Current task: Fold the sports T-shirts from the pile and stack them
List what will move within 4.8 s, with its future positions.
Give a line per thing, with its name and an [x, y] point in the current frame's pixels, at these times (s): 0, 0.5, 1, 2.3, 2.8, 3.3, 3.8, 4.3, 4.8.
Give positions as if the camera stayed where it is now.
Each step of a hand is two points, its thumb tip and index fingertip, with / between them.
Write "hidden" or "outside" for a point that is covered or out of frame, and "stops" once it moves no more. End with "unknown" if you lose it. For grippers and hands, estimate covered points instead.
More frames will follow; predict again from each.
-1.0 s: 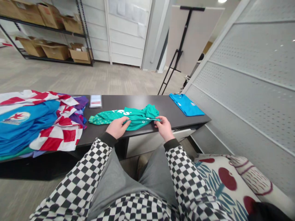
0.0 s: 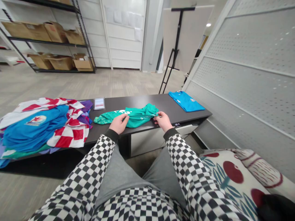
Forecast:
green Suzhou Marathon T-shirt: [134, 117] [134, 117] [134, 116] [158, 87] [156, 119] [154, 137] [149, 128] [148, 122] [148, 123]
left hand: [129, 117]/[129, 119] [128, 116]/[128, 118] [126, 114]/[126, 116] outside unknown
right hand: [153, 116]/[156, 115] [154, 116]/[156, 113] [153, 116]/[153, 115] [221, 50]/[205, 57] unknown

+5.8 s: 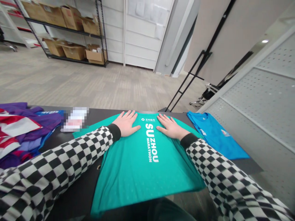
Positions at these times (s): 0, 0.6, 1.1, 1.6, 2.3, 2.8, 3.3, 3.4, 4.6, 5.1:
green Suzhou Marathon T-shirt: [147, 161] [146, 161] [142, 160] [138, 158] [137, 157] [138, 158] [138, 159] [138, 160] [139, 159] [139, 157]
right hand: [156, 127]/[156, 116] [161, 123]/[161, 112] [189, 128]/[185, 126] [192, 122]/[189, 122] [190, 124]/[190, 125] [185, 125]/[188, 130] [182, 125]/[186, 129] [183, 124]/[186, 128] [197, 123]/[195, 124] [193, 126]/[192, 125]

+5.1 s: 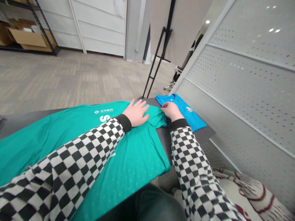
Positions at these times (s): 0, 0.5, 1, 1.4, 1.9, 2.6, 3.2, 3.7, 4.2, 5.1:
left hand: [149, 116]/[148, 107] [147, 115]/[147, 107] [146, 115]/[142, 106] [145, 111]/[142, 103] [145, 112]/[141, 103] [146, 112]/[143, 103] [151, 118]/[148, 108] [153, 121]/[152, 110] [156, 124]/[158, 112] [160, 142]/[164, 128]
right hand: [162, 109]/[162, 108] [160, 109]/[157, 109] [151, 100]/[149, 99] [163, 98]/[159, 97] [157, 97]/[152, 97] [154, 101]/[151, 100] [156, 101]/[153, 99] [162, 98]/[157, 98] [174, 96]/[170, 96] [160, 104]/[161, 107]

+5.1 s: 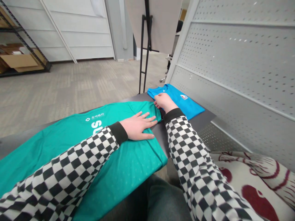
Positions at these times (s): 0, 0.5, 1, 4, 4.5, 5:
green Suzhou Marathon T-shirt: [107, 160] [107, 159] [104, 161] [123, 148] [114, 154] [113, 158]
left hand: [154, 136]/[158, 122] [160, 131]/[160, 119] [154, 136]/[157, 122] outside outside/[9, 166] [21, 172]/[23, 155]

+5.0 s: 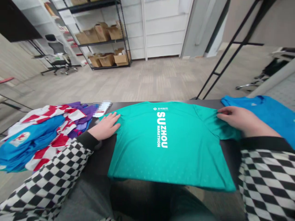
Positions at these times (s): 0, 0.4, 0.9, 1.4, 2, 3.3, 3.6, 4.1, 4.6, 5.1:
green Suzhou Marathon T-shirt: [164, 147] [160, 146] [160, 148] [159, 148] [158, 147] [158, 146] [157, 145] [164, 140] stops
left hand: [120, 124]/[120, 115] [125, 125]/[124, 114] [153, 110]/[154, 104] [162, 117]/[156, 105] [183, 111]/[178, 103] [203, 119]/[198, 106] [203, 119]/[199, 106] [230, 184]/[234, 183] [225, 200]/[248, 189] [218, 204]/[250, 192]
right hand: [218, 116]/[218, 115] [218, 116]/[217, 113] [216, 112]/[214, 111] [215, 112]/[213, 112] [218, 110]/[214, 111] [216, 115]/[213, 112] [216, 115]/[213, 111] [214, 115]/[213, 111] [211, 114]/[214, 111] [212, 115]/[214, 111]

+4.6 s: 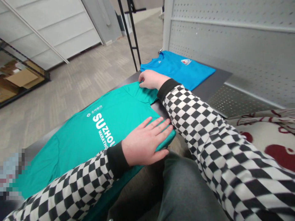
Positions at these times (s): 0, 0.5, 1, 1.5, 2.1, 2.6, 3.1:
green Suzhou Marathon T-shirt: [110, 142] [110, 143] [118, 139] [105, 154] [104, 157] [105, 159] [106, 159]
left hand: [168, 150]/[175, 129] [167, 156]/[177, 130] [129, 220]/[143, 178] outside outside outside outside
right hand: [138, 87]/[139, 83] [139, 88]/[139, 82] [140, 85]/[139, 82] [158, 110]/[157, 108] [169, 132]/[169, 128] [172, 129]/[170, 125] [173, 134]/[170, 130]

